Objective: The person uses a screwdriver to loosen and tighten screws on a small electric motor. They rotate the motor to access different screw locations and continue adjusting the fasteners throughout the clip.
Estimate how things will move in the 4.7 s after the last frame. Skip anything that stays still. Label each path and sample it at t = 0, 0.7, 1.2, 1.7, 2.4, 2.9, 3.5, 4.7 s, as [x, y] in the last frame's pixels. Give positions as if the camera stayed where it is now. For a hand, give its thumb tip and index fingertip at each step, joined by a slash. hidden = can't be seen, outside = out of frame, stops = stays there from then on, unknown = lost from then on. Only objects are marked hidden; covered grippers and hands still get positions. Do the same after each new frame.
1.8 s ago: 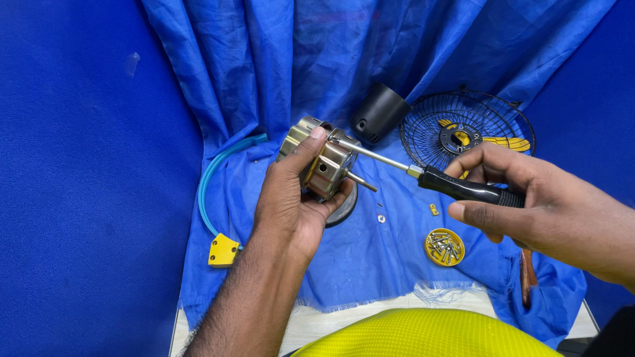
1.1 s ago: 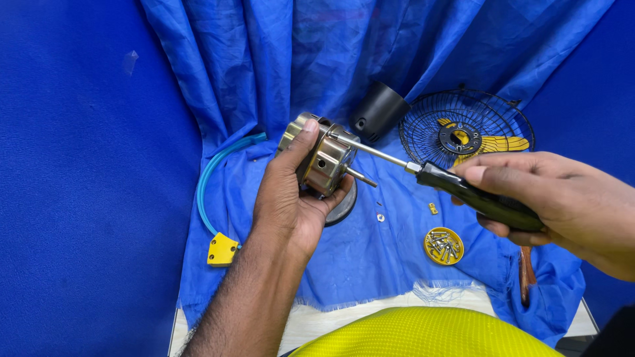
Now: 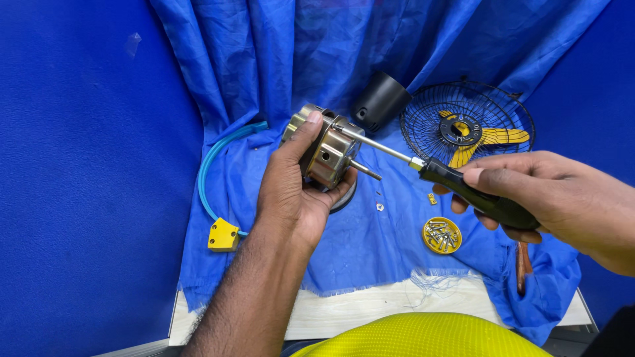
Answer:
left hand: [314, 118]/[317, 124] [311, 118]/[312, 124] [311, 115]/[314, 121] [311, 116]/[314, 122] [315, 115]/[317, 122] [311, 113]/[315, 120] [312, 113]/[314, 121] [314, 106]/[315, 115]
right hand: [462, 176]/[460, 194] [460, 178]/[464, 200] [463, 172]/[459, 192] [465, 171]/[459, 183] [458, 190]/[454, 176] [450, 188]/[449, 185] [451, 193]/[452, 181] [454, 178]/[462, 182]

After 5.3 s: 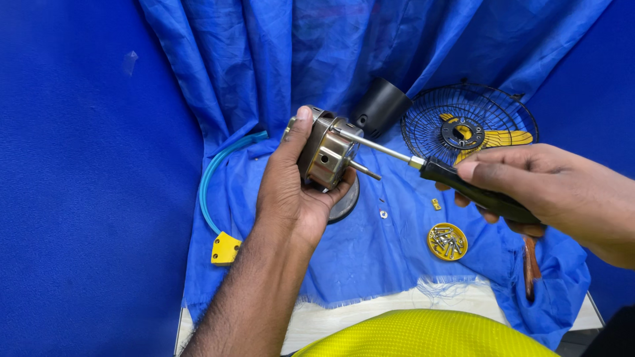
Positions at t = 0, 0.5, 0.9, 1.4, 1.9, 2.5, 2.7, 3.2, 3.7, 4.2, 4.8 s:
left hand: [302, 115]/[311, 126] [307, 118]/[316, 128] [308, 119]/[318, 129] [300, 126]/[313, 130] [307, 132]/[315, 131] stops
right hand: [465, 173]/[461, 189] [464, 186]/[465, 199] [464, 199]/[471, 200] [458, 196]/[464, 193] [461, 190]/[461, 193] [461, 186]/[458, 195] [465, 199]/[450, 173] [459, 191]/[454, 179] [466, 195]/[459, 175] [465, 194]/[459, 179] [470, 178]/[462, 190]

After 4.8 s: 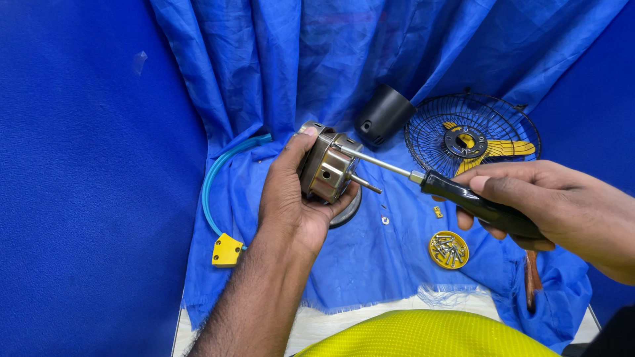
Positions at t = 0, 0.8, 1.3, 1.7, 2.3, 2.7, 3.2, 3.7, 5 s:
right hand: [470, 188]/[462, 199] [462, 200]/[459, 184] [456, 206]/[458, 189] [460, 204]/[459, 189] [456, 210]/[459, 195] [457, 208]/[458, 193] [449, 210]/[457, 193] [457, 209]/[458, 189] [457, 207]/[456, 202]

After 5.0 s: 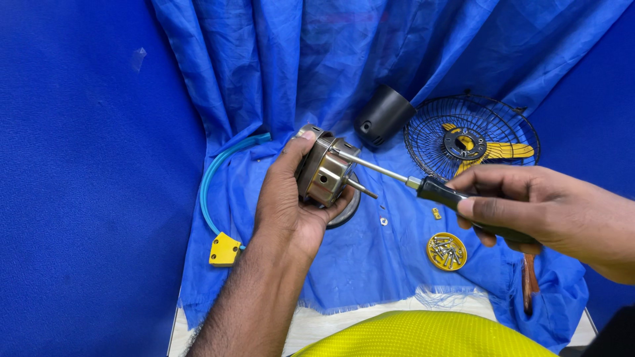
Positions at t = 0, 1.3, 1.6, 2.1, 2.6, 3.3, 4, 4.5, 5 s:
right hand: [458, 208]/[456, 203] [459, 197]/[456, 203] [454, 211]/[454, 191] [454, 217]/[460, 195] [457, 217]/[459, 195] [465, 193]/[459, 201] [456, 204]/[457, 205] stops

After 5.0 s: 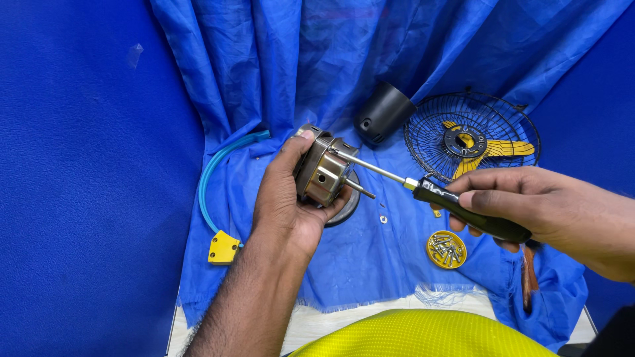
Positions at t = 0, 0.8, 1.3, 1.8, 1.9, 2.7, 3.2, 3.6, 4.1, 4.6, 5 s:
right hand: [457, 200]/[457, 209] [461, 201]/[460, 200] [461, 195]/[459, 193] [457, 202]/[459, 201] [460, 197]/[456, 206] [456, 206]/[460, 202] [455, 207]/[460, 202] [459, 198]/[463, 213] [462, 201]/[460, 214] [458, 202]/[456, 205] [455, 198]/[456, 217]

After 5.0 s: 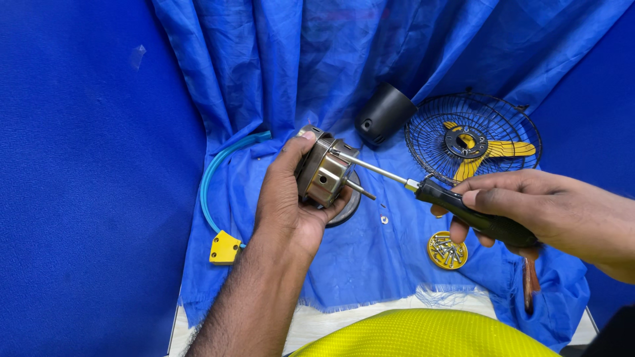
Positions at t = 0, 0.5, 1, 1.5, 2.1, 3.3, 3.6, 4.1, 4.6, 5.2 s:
left hand: [311, 136]/[312, 140] [311, 136]/[312, 141] [311, 135]/[313, 141] [311, 134]/[313, 140] [305, 121]/[314, 131] [305, 126]/[311, 136] stops
right hand: [457, 197]/[458, 217] [466, 199]/[462, 214] [464, 195]/[465, 219] [460, 194]/[458, 217] [462, 189]/[463, 210] [464, 212]/[460, 196] [455, 213]/[454, 206] [446, 204]/[445, 209] [444, 209]/[451, 215] [439, 231]/[450, 214]

